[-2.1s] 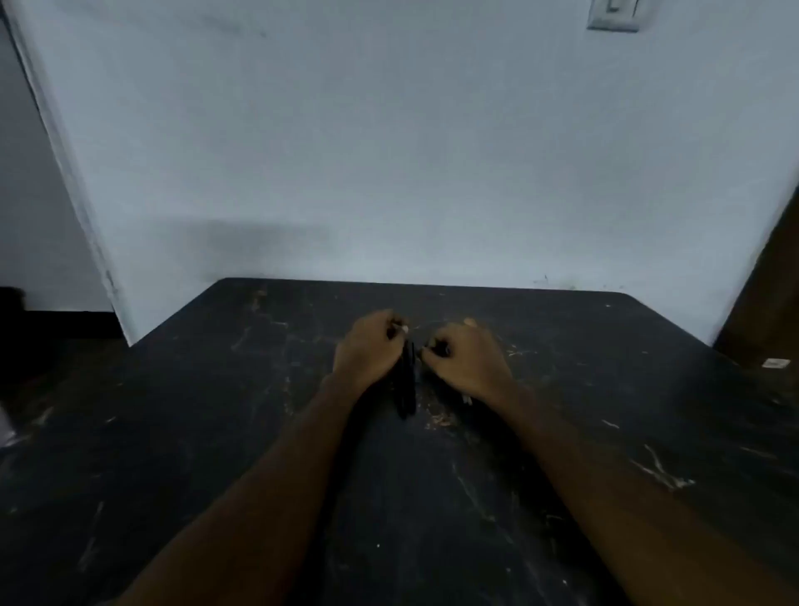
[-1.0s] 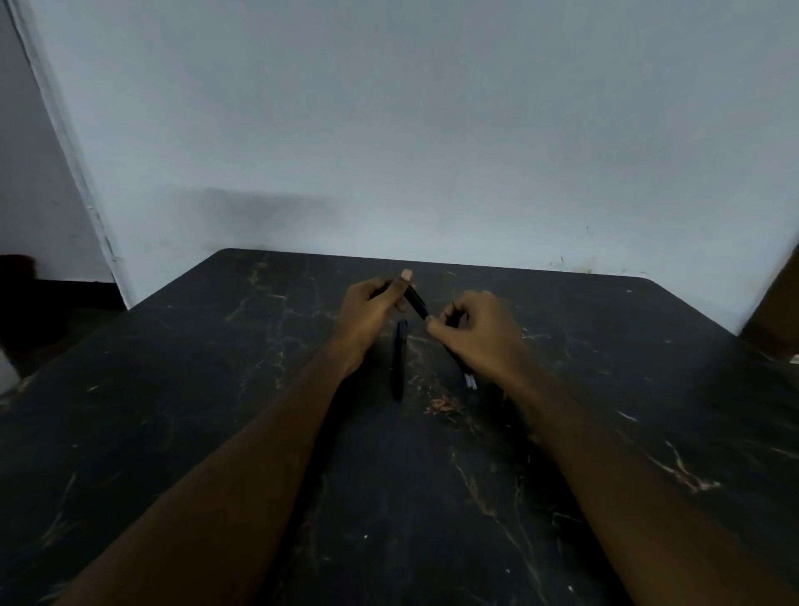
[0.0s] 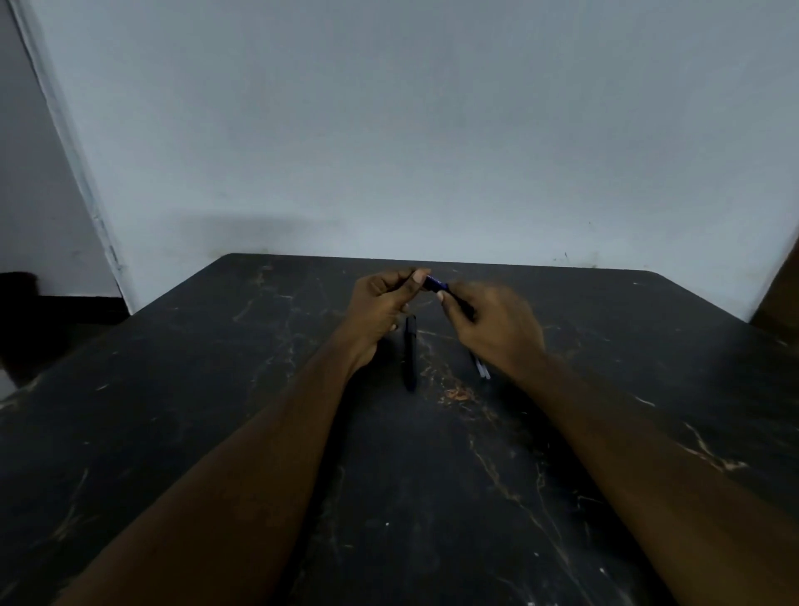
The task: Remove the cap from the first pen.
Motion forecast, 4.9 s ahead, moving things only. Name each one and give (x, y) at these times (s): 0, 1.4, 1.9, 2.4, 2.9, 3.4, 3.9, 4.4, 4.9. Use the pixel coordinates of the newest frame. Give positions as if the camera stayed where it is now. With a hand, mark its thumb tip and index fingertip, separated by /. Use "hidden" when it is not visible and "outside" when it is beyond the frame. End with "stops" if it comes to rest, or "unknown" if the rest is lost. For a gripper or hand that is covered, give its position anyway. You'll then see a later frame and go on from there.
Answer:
black pen barrel: (459, 301) (478, 292) (462, 297) stops
black pen cap: (427, 282) (367, 320) hidden hidden hidden hidden hidden hidden hidden
black pen grip with blue tip: (438, 286) (449, 277) (433, 278) (432, 272) (431, 276) (432, 278) (426, 275) stops
left hand: (420, 271)/(428, 273) (368, 282)/(364, 287) (426, 273)/(428, 264) (422, 256)/(429, 262) (422, 264)/(413, 251) (421, 261)/(419, 254) (417, 257)/(415, 256) (420, 262)/(406, 251) (421, 263)/(409, 252)
right hand: (445, 294)/(441, 290) (468, 288)/(462, 279) (453, 288)/(450, 299) (446, 284)/(444, 287) (449, 289)/(446, 288) (451, 286)/(446, 291) (446, 286)/(442, 289) stops

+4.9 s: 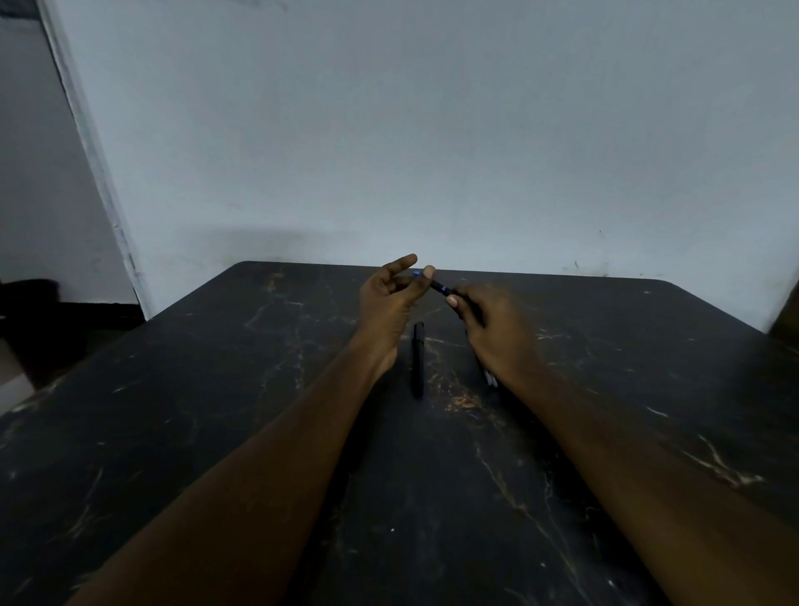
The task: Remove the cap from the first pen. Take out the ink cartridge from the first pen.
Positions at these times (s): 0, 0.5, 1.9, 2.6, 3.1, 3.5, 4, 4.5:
black pen barrel: (468, 302) (468, 301) (478, 303) (482, 303) (479, 305) (474, 307) (468, 307) (495, 298)
black pen grip with blue tip: (432, 282) (428, 280) (378, 300) hidden hidden (380, 331) stops
blue ink cartridge: hidden hidden (444, 284) (447, 282) (446, 286) (411, 281) (429, 309) (468, 287)
left hand: (429, 271)/(418, 260) (431, 273)/(423, 259) (387, 280)/(376, 290) (386, 310)/(380, 303) (433, 275)/(433, 278) (374, 259)/(377, 259) (408, 266)/(410, 274) (419, 266)/(421, 269)
right hand: (452, 297)/(448, 297) (453, 295)/(449, 297) (466, 295)/(458, 284) (468, 294)/(460, 284) (462, 294)/(453, 288) (457, 307)/(457, 309) (440, 303)/(449, 313) (469, 293)/(480, 315)

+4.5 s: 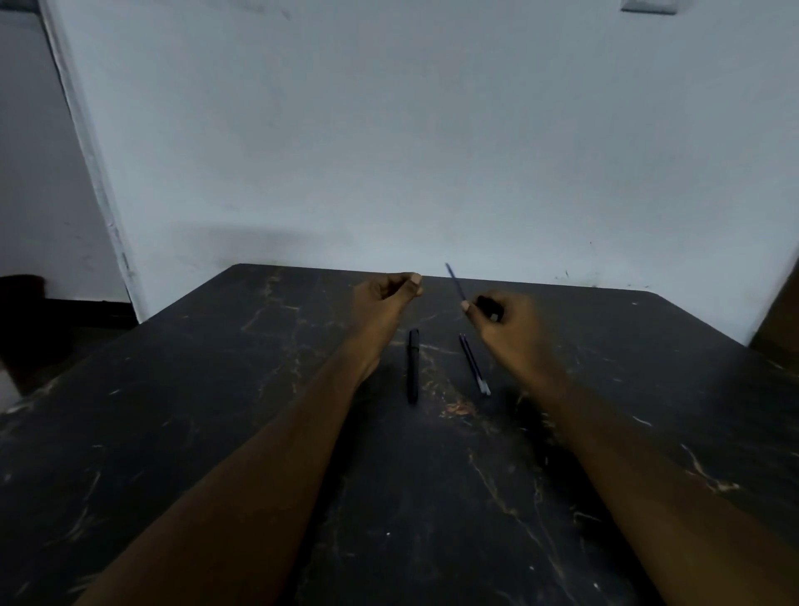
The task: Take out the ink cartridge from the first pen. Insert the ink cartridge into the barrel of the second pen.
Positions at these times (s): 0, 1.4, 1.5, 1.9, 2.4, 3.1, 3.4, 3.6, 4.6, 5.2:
black pen barrel: (489, 307) (503, 322) (494, 327) (483, 332) (487, 322) (486, 307) (481, 304) (472, 316) (466, 316) (474, 310)
blue ink cartridge: (477, 366) (477, 366) (477, 366) (478, 368) (470, 354) (434, 307) (404, 282) (404, 284) (435, 299) (440, 290)
left hand: (416, 274)/(418, 278) (429, 293)/(425, 298) (428, 292)/(425, 297) (427, 289)/(425, 298) (427, 290)/(424, 308) (412, 271)/(420, 285) (373, 264)/(381, 271) (373, 265)/(383, 272) (432, 289)/(438, 300) (375, 295)/(369, 301)
right hand: (464, 302)/(475, 323) (485, 328)/(501, 333) (475, 333)/(492, 336) (466, 342)/(495, 350) (460, 332)/(489, 351) (446, 297)/(456, 316) (469, 300)/(478, 317) (459, 313)/(458, 315) (449, 311)/(448, 311) (460, 303)/(458, 310)

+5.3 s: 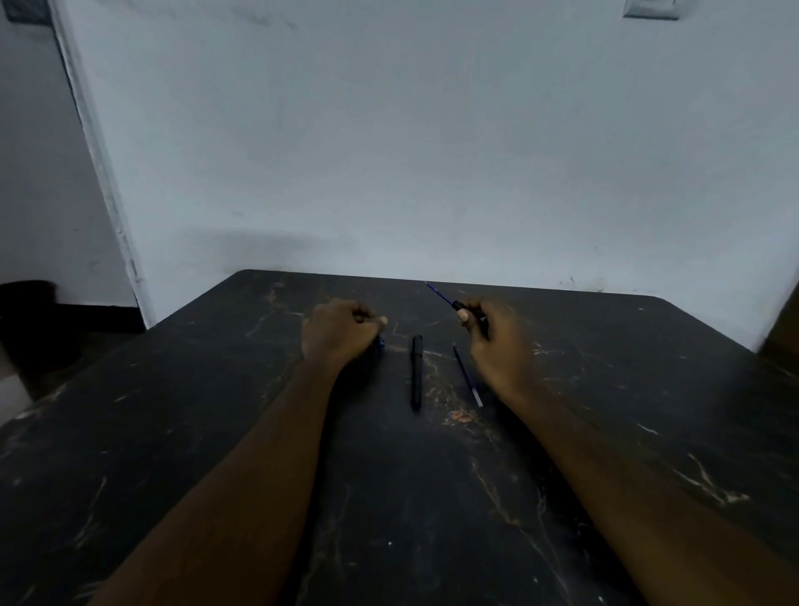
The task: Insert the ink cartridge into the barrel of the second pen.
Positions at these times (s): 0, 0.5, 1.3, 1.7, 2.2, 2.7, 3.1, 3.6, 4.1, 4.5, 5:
black pen grip with blue tip: (381, 342) (382, 331) (387, 293) (401, 293) (412, 300) (428, 310) (427, 303) stops
blue ink cartridge: (443, 296) (443, 297) (434, 305) (433, 308) (435, 311) hidden hidden hidden hidden hidden hidden
left hand: (385, 315)/(374, 317) (403, 330)/(380, 334) (379, 277)/(385, 286) (395, 277)/(394, 289) (407, 285)/(404, 291) (423, 307)/(420, 299) (418, 290)/(416, 290) (415, 297)/(416, 293) (416, 294)/(416, 303) (414, 286)/(415, 298) (419, 300)/(421, 292)
right hand: (464, 309)/(461, 316) (462, 309)/(460, 314) (454, 317)/(454, 318) (451, 319)/(451, 318) (449, 322)/(450, 317) (446, 324)/(448, 321) (450, 318)/(451, 316) (452, 316)/(450, 328) (451, 319)/(450, 322) (451, 320)/(453, 315) (451, 317)/(452, 325)

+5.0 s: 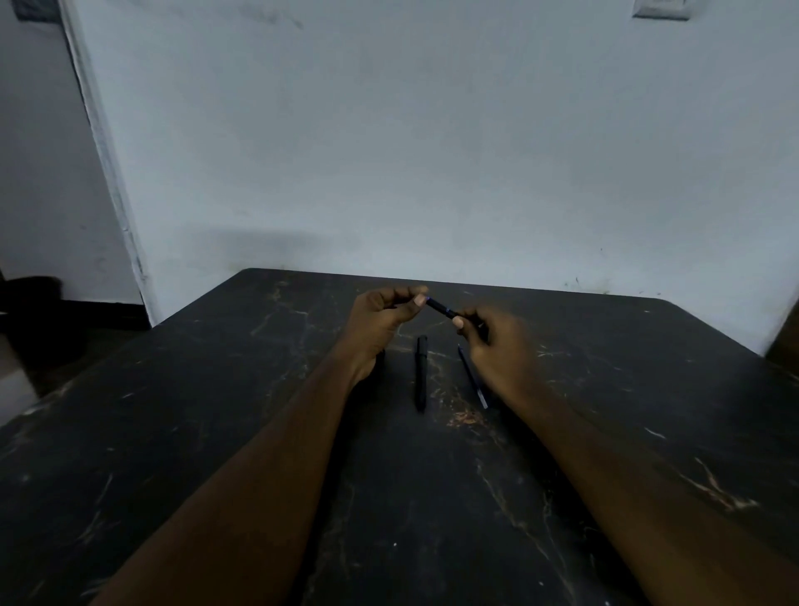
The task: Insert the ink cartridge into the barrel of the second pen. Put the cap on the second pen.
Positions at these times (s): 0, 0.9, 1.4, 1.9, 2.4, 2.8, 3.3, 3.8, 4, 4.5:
black pen cap: (382, 356) (382, 356) (382, 356) (382, 356) (382, 356) (382, 356) (382, 356) (382, 331) (385, 318) (396, 289)
black pen grip with blue tip: (437, 305) (437, 304) (438, 305) (437, 307) (439, 296) (438, 296) (440, 289) (439, 293) (439, 294) (431, 309)
left hand: (425, 300)/(426, 292) (427, 290)/(426, 303) (429, 297)/(430, 298) (427, 295)/(424, 307) (440, 291)/(438, 298) (438, 291)/(437, 300) (400, 305)/(394, 314) (399, 336)/(397, 334) (397, 319)/(399, 324) (389, 291)/(387, 284)
right hand: (456, 317)/(457, 326) (456, 321)/(460, 316) (455, 319)/(458, 319) (455, 317)/(458, 326) (454, 317)/(463, 315) (457, 314)/(458, 331) (460, 306)/(458, 305) (458, 310)/(460, 310) (456, 313)/(460, 313) (448, 324)/(453, 323)

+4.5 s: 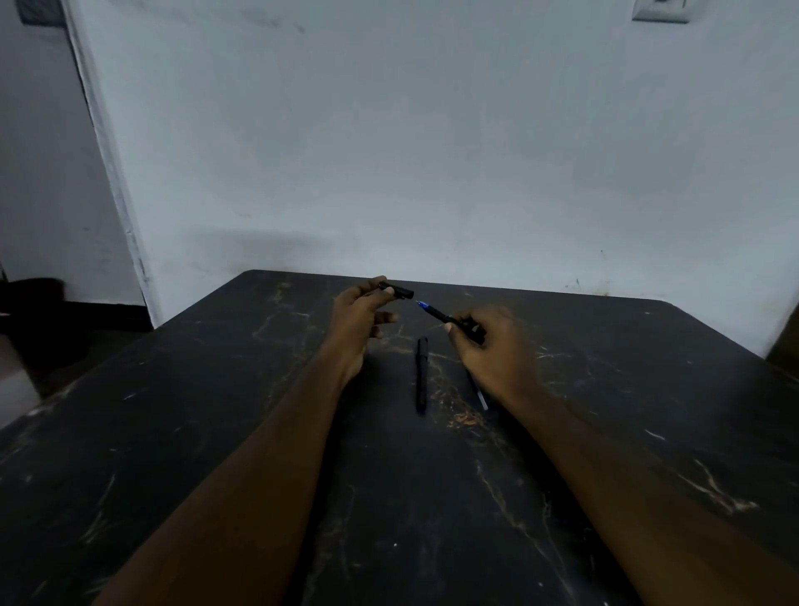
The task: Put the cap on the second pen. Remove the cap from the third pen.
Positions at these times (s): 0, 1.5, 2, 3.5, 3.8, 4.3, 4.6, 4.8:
black pen barrel: (469, 329) (471, 327) (471, 330) (491, 357) (492, 357) (495, 361) (500, 369) (500, 369)
black pen cap: (397, 291) (432, 317) (433, 322) (475, 337) (475, 337) (477, 340) stops
black capped pen: (422, 376) (422, 376) (422, 376) (422, 376) (422, 376) (422, 375) (413, 368) (407, 344)
left hand: (390, 293)/(388, 286) (415, 309)/(415, 309) (416, 316)/(416, 316) (421, 321)/(420, 316) (422, 327)/(420, 321) (432, 335)/(425, 330) (434, 348)/(425, 343) (420, 323)/(415, 334)
right hand: (449, 325)/(454, 325) (457, 325)/(455, 324) (456, 327)/(459, 327) (476, 346)/(494, 362) (476, 348)/(494, 357) (481, 338)/(502, 357) (506, 314)/(516, 340) (506, 309)/(515, 336)

